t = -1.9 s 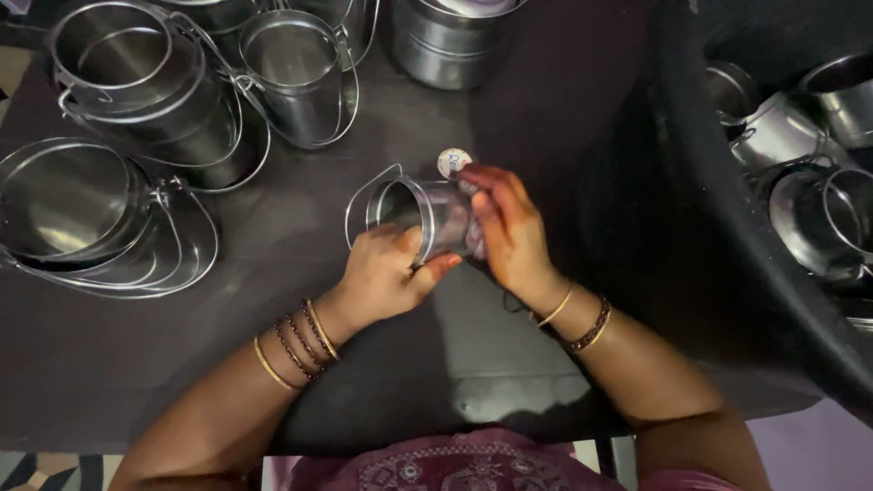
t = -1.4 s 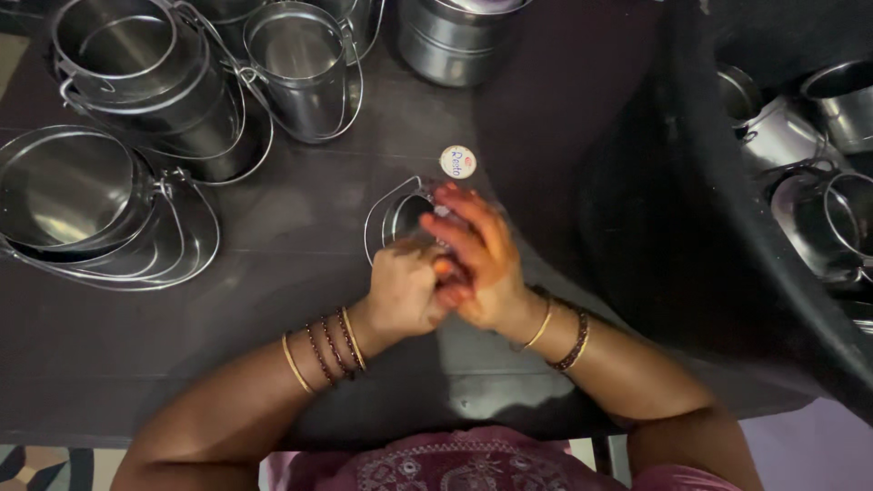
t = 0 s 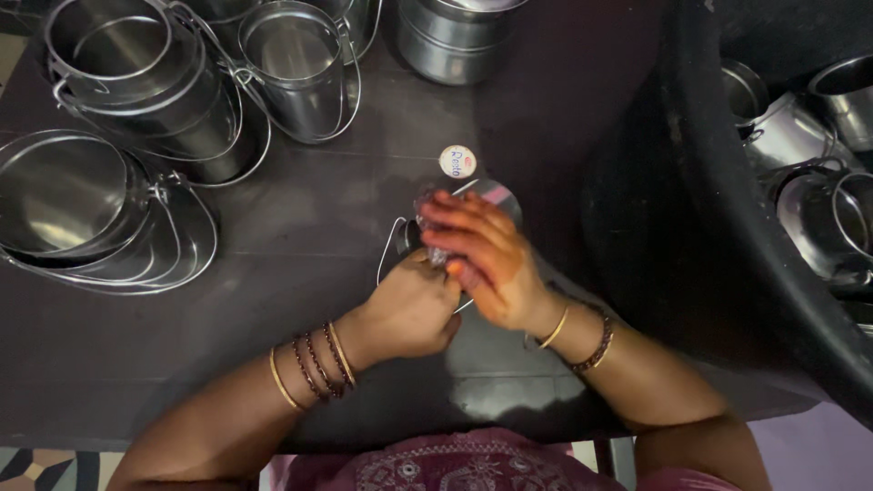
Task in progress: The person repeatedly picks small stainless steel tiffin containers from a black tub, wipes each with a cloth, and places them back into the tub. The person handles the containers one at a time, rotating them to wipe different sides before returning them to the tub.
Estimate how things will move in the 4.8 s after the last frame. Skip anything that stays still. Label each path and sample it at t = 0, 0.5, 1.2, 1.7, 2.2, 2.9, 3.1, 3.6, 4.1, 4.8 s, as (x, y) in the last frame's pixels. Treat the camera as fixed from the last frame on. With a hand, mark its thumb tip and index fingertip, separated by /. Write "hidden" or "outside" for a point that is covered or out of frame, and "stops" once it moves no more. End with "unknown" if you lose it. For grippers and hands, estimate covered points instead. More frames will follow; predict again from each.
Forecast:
small steel can with wire handle: (461, 229) (442, 237) (445, 230) (450, 239) (441, 236) (448, 241) (441, 228) (449, 231) (444, 239) (408, 226)
maroon patterned cloth: (434, 229) (451, 221) (486, 219) (474, 240) (480, 209) (486, 207) (486, 200) (446, 221) (486, 214) (424, 212)
left hand: (453, 315)/(461, 278) (439, 312)/(476, 260) (444, 290)/(456, 268) (450, 304)/(455, 294) (443, 304)/(448, 277) (482, 311)/(465, 274) (462, 280)/(459, 259) (479, 326)/(476, 233) (452, 304)/(429, 294) (424, 244)/(427, 232)
right hand: (456, 267)/(434, 238) (434, 276)/(438, 220) (460, 249)/(475, 192) (464, 261)/(460, 238) (483, 220)/(491, 177) (483, 201)/(473, 187) (483, 196)/(479, 168) (451, 255)/(444, 217) (478, 185)/(464, 192) (432, 266)/(427, 226)

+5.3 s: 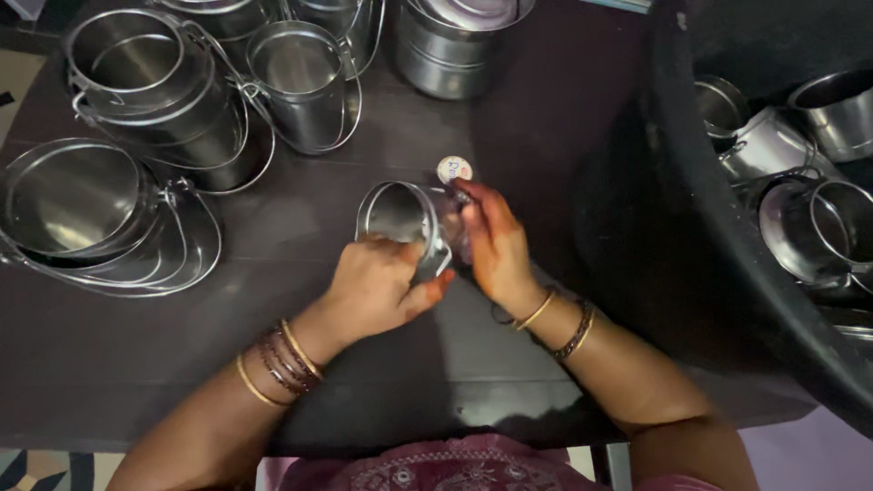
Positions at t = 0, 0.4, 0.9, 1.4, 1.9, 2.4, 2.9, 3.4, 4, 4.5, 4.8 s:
small steel can with wire handle: (412, 226) (422, 229) (426, 232) (390, 256) (432, 259) (437, 232) (436, 234) (441, 238) (432, 234) (446, 244) (431, 256)
maroon patterned cloth: (461, 218) (388, 226) (484, 245) (490, 202) (472, 277) (464, 270) (469, 274) (459, 272) (462, 272) (477, 270) (462, 288)
left hand: (445, 280)/(431, 247) (351, 222)/(381, 208) (455, 291)/(435, 230) (419, 292)/(374, 262) (427, 273)/(408, 193) (443, 280)/(404, 174) (432, 294)/(426, 179) (441, 283)/(435, 189) (404, 280)/(424, 189) (464, 296)/(444, 198) (420, 321)/(440, 196)
right hand: (471, 206)/(466, 184) (410, 296)/(381, 281) (490, 204)/(467, 207) (523, 215)/(532, 195) (436, 286)/(472, 275) (433, 281)/(457, 260) (431, 283)/(464, 267) (430, 284)/(452, 265) (430, 292)/(466, 273) (456, 249)/(469, 250) (439, 317)/(459, 279)

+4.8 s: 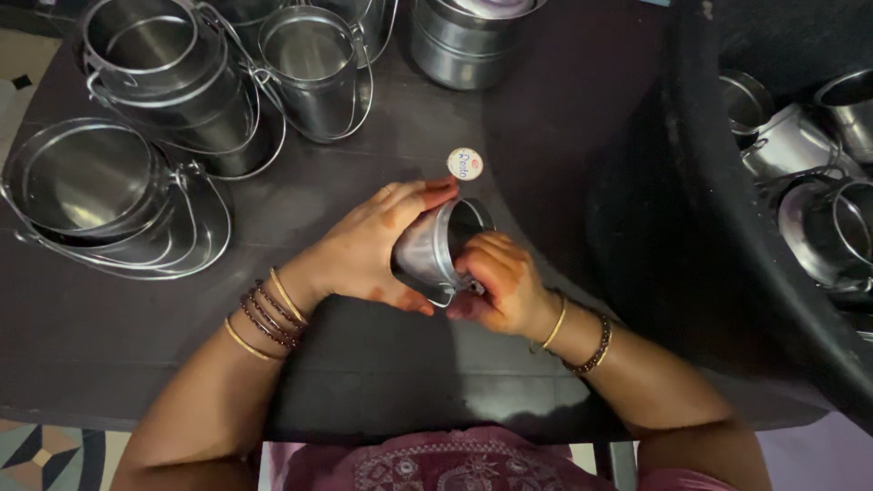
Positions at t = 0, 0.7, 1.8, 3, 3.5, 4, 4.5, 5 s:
small steel can with wire handle: (439, 248) (457, 251) (463, 222) (477, 218) (443, 180) (448, 203) (440, 195) (451, 206)
maroon patterned cloth: (471, 282) (464, 289) (502, 251) (531, 199) (476, 230) (509, 239) (484, 231) (469, 258)
left hand: (427, 313)/(451, 187) (451, 309)/(454, 228) (456, 284)/(429, 256) (449, 269)/(422, 248) (424, 240)/(410, 209) (450, 257)/(412, 243) (406, 216)/(412, 214) (424, 233)/(436, 223)
right hand: (446, 310)/(468, 273) (434, 317)/(475, 289) (510, 194)/(486, 173) (546, 177)/(500, 175) (517, 184)/(454, 188) (533, 176)/(502, 180) (448, 280)/(448, 232) (459, 274)/(466, 252)

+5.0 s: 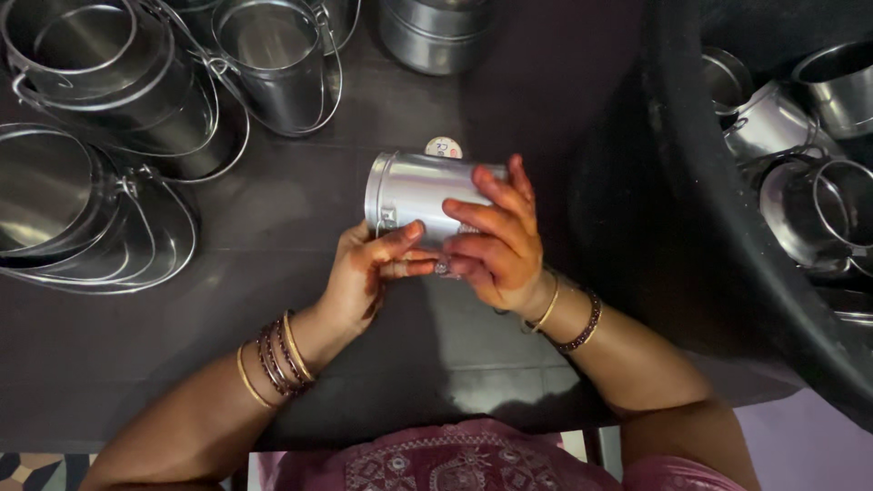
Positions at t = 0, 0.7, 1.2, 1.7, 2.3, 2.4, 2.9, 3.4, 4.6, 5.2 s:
small steel can with wire handle: (434, 200) (401, 159) (484, 126) outside outside outside outside outside (817, 93) (817, 93)
maroon patterned cloth: (457, 252) (445, 235) (465, 247) stops
left hand: (407, 230)/(420, 219) (396, 222)/(369, 180) (551, 213)/(511, 137) outside (801, 74)/(831, 10) (846, 62)/outside outside (856, 45)/(872, 34) (645, 354)/(703, 290) (346, 156)/(317, 78)
right hand: (444, 271)/(450, 248) (466, 244)/(486, 196) outside unknown

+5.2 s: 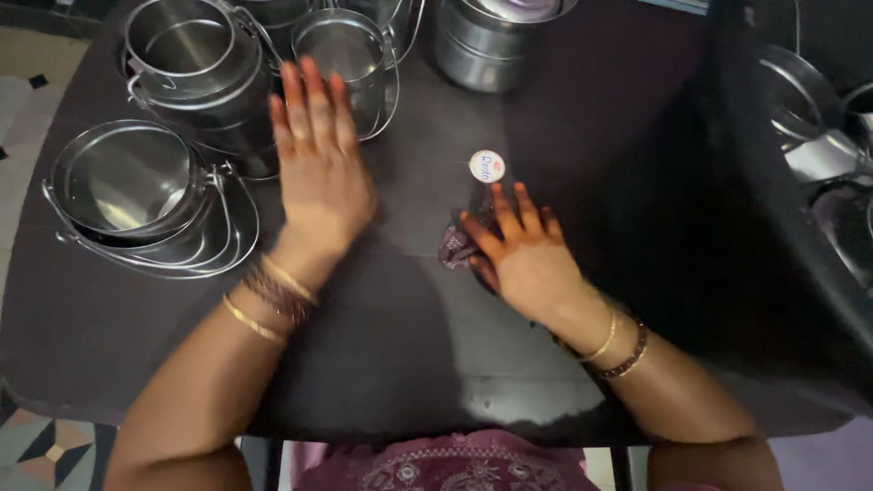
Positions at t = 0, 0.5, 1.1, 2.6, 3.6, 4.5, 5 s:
maroon patterned cloth: (467, 245) (451, 262) (429, 265) (482, 237) (418, 227) (450, 221) (477, 212)
small steel can with wire handle: (344, 71) (403, 156) (430, 220) (444, 236) (419, 230) (433, 244) (438, 225)
left hand: (353, 151)/(327, 78) (409, 202)/(395, 189) (429, 224)/(410, 209) (463, 324)/(444, 273) (373, 228)/(406, 229) (464, 300)/(459, 246) (445, 268)/(413, 251)
right hand: (475, 264)/(466, 215) (479, 276)/(475, 258) (450, 267)/(441, 257) (478, 199)/(463, 193) (430, 250)/(424, 205) (447, 263)/(444, 213) (480, 185)/(462, 188)

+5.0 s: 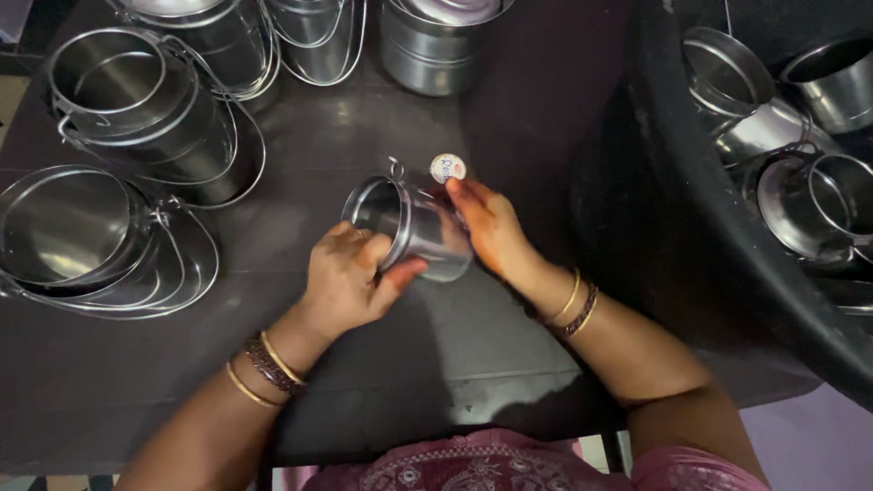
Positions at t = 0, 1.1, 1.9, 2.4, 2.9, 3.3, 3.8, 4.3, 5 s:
maroon patterned cloth: (453, 211) (401, 218) (442, 188) (427, 187) (414, 220) (455, 225) (452, 184) (418, 220) (451, 193)
small steel can with wire handle: (409, 229) (410, 236) (412, 239) (414, 229) (433, 241) (436, 239) (421, 216) (415, 251) (418, 235)
left hand: (422, 271)/(390, 256) (395, 262)/(400, 258) (428, 307)/(423, 274) (400, 283)/(417, 246) (429, 359)/(452, 263) (418, 343)/(447, 289) (424, 272)/(408, 265) (454, 324)/(429, 297) (441, 296)/(419, 287)
right hand: (451, 185)/(435, 189) (405, 281)/(404, 220) (450, 203)/(437, 176) (437, 221)/(429, 176) (411, 295)/(404, 217) (444, 279)/(426, 209) (448, 200)/(447, 165) (418, 277)/(404, 220) (463, 188)/(450, 180)

